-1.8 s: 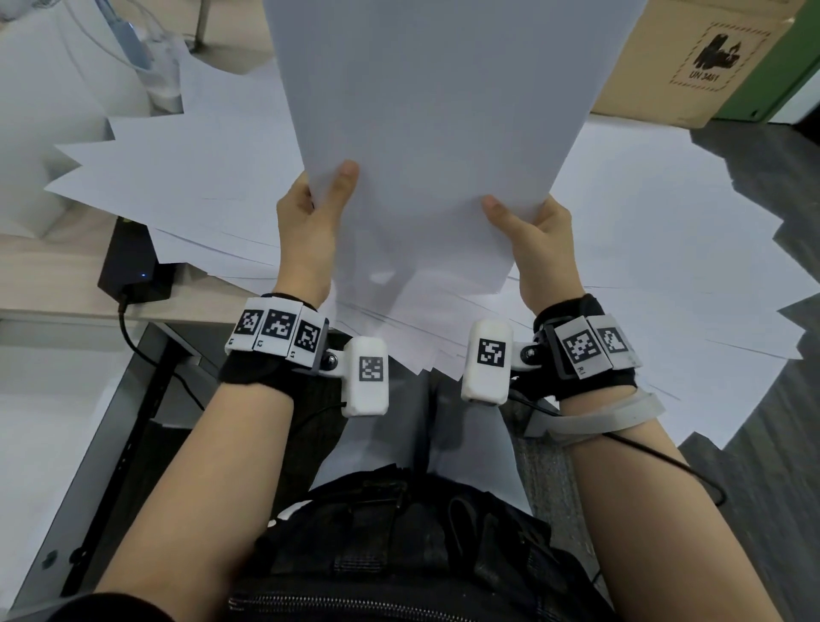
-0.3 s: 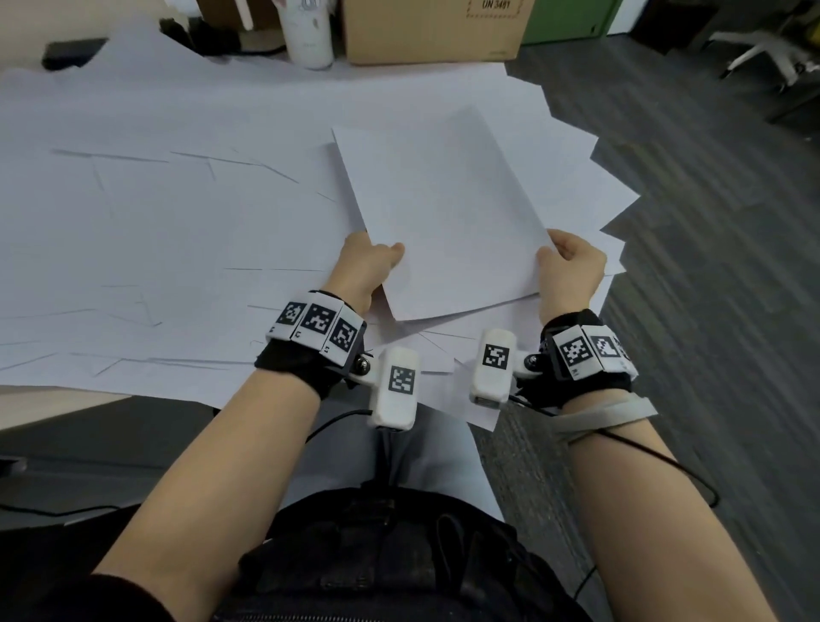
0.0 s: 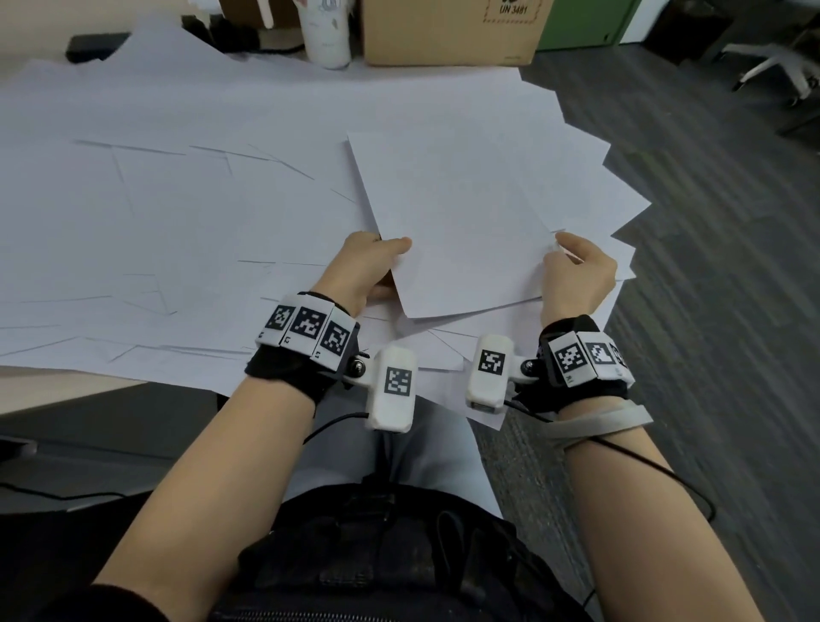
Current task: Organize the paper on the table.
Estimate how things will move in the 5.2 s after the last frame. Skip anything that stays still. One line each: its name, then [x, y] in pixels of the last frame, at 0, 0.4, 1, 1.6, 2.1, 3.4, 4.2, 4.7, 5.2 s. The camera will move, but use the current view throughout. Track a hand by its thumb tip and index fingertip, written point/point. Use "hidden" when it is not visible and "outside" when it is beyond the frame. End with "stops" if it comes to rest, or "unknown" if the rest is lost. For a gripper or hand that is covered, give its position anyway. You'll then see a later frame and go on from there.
thin bundle of white paper: hidden hidden hidden [184, 216] [128, 191] [153, 187] [29, 227] [66, 224] [72, 226]
white paper sheet: hidden hidden hidden hidden hidden [92, 230] outside outside [32, 282]
left hand: [408, 243]/[411, 251] [340, 251]/[344, 250] [148, 278]/[128, 259] [156, 248]/[145, 258] [30, 257]/outside [45, 221]/[27, 249] outside [14, 290]/[14, 293] outside
right hand: [556, 257]/[560, 232] [504, 260]/[508, 229] [278, 263]/[258, 246] [208, 305]/[227, 238] [214, 202]/[202, 225] [216, 213]/[216, 239] [117, 251]/[154, 285] [141, 232]/[152, 255] [140, 227]/[136, 236]

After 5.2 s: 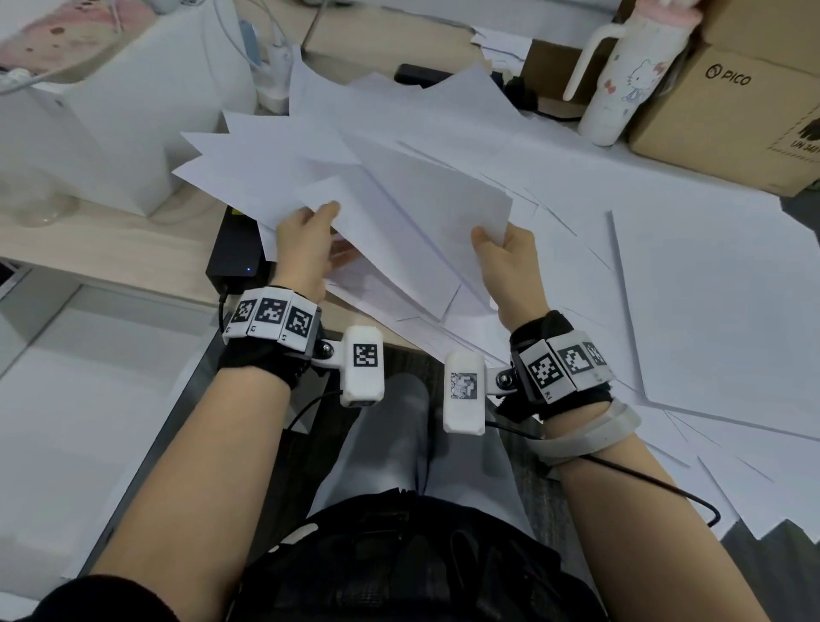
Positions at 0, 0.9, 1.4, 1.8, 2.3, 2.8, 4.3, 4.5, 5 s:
thin bundle of white paper: [429, 212] [398, 225] [380, 210] [399, 136] [448, 86] [482, 96] [442, 195] stops
white paper sheet: hidden hidden hidden hidden hidden hidden [341, 124] [342, 122] [362, 119]
left hand: [341, 207]/[343, 212] [355, 233]/[364, 240] [320, 254]/[345, 225] [321, 205]/[342, 169] [358, 169]/[359, 119] [408, 127]/[401, 113] [344, 192]/[296, 170] [343, 192]/[299, 177] [344, 170]/[348, 168]
right hand: [477, 231]/[462, 235] [373, 289]/[367, 274] [433, 250]/[463, 227] [443, 189]/[456, 204] [519, 178]/[527, 152] [516, 198]/[522, 172] [489, 223]/[496, 231] stops

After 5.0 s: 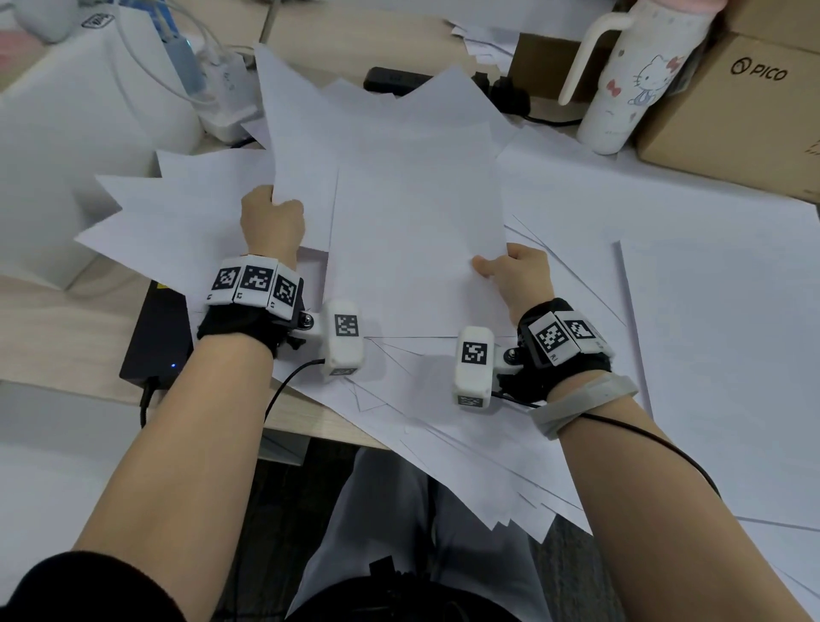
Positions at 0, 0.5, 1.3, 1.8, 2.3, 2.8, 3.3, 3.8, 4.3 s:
thin bundle of white paper: [418, 233] [419, 234] [423, 232] [427, 213] [469, 149] [470, 213] [460, 243] [478, 240] [474, 240]
white paper sheet: [314, 154] [282, 81] hidden hidden hidden hidden hidden hidden hidden
white paper sheet: hidden hidden hidden hidden [256, 225] [256, 225] [271, 229] [279, 234] [278, 231]
left hand: [298, 215]/[301, 213] [211, 92]/[209, 65] [342, 271]/[359, 264] [335, 240]/[304, 230] [355, 232]/[340, 193] [321, 267]/[267, 238] [328, 328]/[295, 254] [305, 321]/[309, 255] [314, 326]/[313, 263]
right hand: [472, 264]/[485, 277] [474, 264]/[489, 270] [486, 250]/[485, 264] [497, 258]/[487, 238] [510, 252]/[515, 226] [498, 276]/[502, 266] [489, 291]/[500, 289] [514, 289]/[527, 287] [507, 294]/[518, 289]

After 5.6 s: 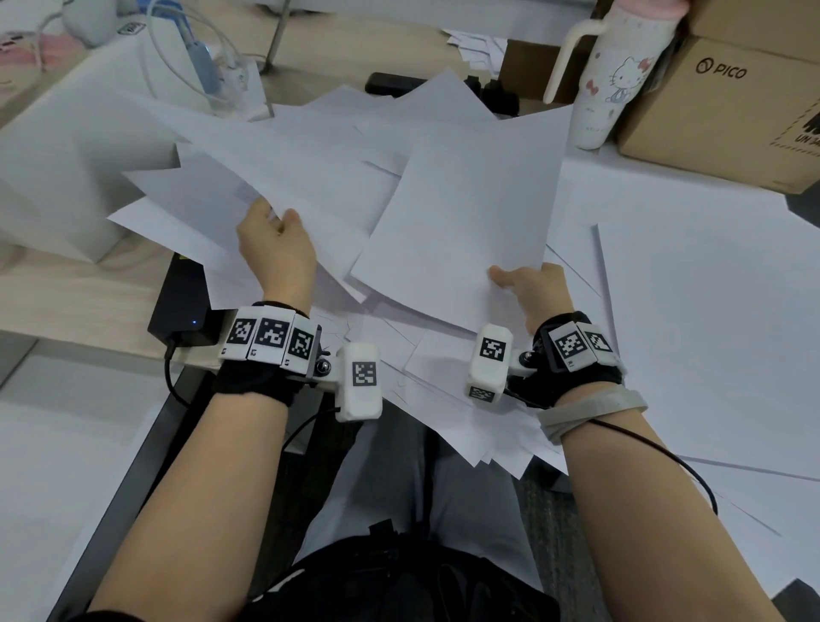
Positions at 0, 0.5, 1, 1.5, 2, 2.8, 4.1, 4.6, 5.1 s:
thin bundle of white paper: [461, 224] [442, 244] [433, 250] [435, 259] [445, 255] [444, 252] [447, 257] [434, 266] [452, 265]
white paper sheet: [282, 180] [331, 110] [394, 234] hidden hidden hidden hidden hidden hidden
white paper sheet: hidden hidden hidden [274, 182] [285, 183] [324, 173] [370, 133] [415, 253] hidden
left hand: [288, 221]/[293, 219] [286, 72]/[298, 51] [309, 236]/[310, 206] [375, 255]/[362, 254] [352, 248]/[345, 251] [337, 222]/[338, 223] [345, 123]/[350, 85] [359, 254]/[362, 239] [403, 237]/[391, 242]
right hand: [493, 270]/[504, 267] [479, 287]/[492, 285] [487, 266]/[488, 275] [479, 271]/[482, 271] [503, 280]/[500, 278] [500, 284]/[498, 284] [496, 288]/[498, 289] [505, 278]/[511, 292] [505, 268]/[501, 287]

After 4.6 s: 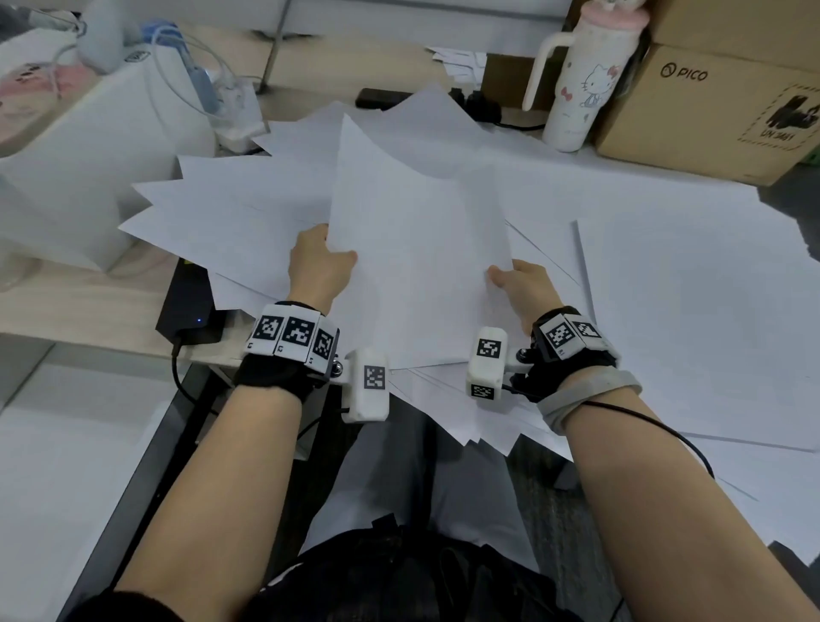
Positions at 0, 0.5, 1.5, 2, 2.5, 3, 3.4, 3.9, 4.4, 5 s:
thin bundle of white paper: [423, 263] [439, 262] [435, 137] [448, 128] [441, 183] [423, 214] [425, 217] [423, 217] [426, 244] [411, 232]
white paper sheet: hidden hidden hidden hidden [272, 189] [280, 185] [318, 151] [312, 113] [362, 146] [404, 221]
left hand: [352, 253]/[354, 240] [392, 236]/[381, 242] [333, 183]/[330, 155] [365, 174]/[371, 170] [346, 214]/[353, 211] [322, 212]/[309, 217] [325, 197]/[329, 201] [289, 106]/[308, 114] [292, 151]/[302, 137] [344, 202]/[345, 193]
right hand: [490, 272]/[497, 286] [489, 262]/[487, 281] [521, 222]/[510, 200] [491, 228]/[492, 210] [487, 225]/[480, 220] [472, 238]/[479, 247] [471, 238]/[471, 244] [469, 241]/[469, 248] [462, 244]/[461, 243] [464, 223]/[472, 254]

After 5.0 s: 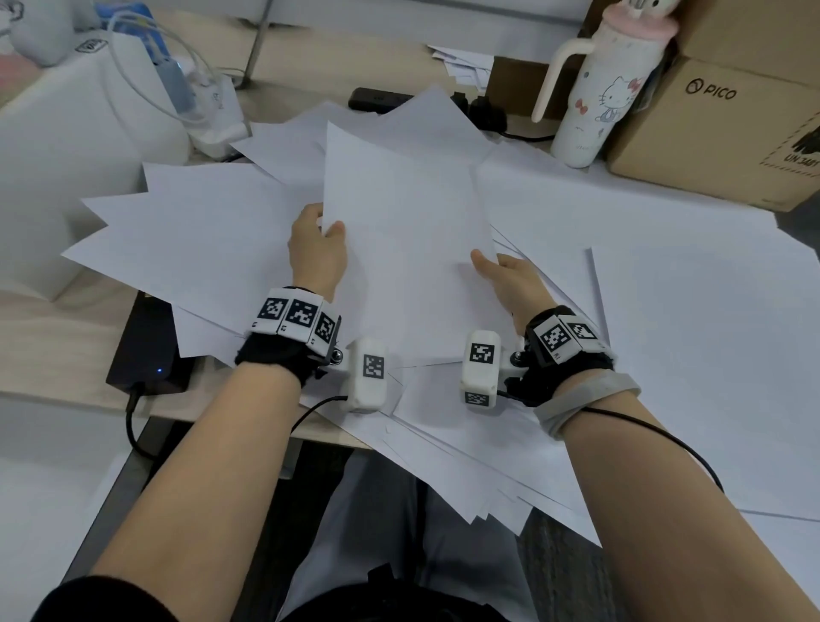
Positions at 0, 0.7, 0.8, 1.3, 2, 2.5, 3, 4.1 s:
thin bundle of white paper: [410, 259] [424, 270] [432, 275] [435, 295] [441, 300] [439, 298] [440, 298] [438, 314]
white paper sheet: hidden [246, 226] [246, 226] [253, 230] [279, 249] [306, 267] [267, 213] [430, 309]
left hand: [335, 224]/[336, 212] [317, 273]/[303, 246] [322, 278]/[312, 252] [341, 301]/[334, 280] [295, 252]/[292, 272] [276, 278]/[275, 295] [238, 273]/[249, 240] [363, 296]/[361, 282]
right hand: [470, 252]/[477, 283] [486, 283]/[481, 277] [493, 289]/[487, 283] [500, 316]/[495, 306] [505, 319]/[501, 309] [507, 324]/[505, 313] [505, 326]/[502, 320] [493, 314]/[500, 319]

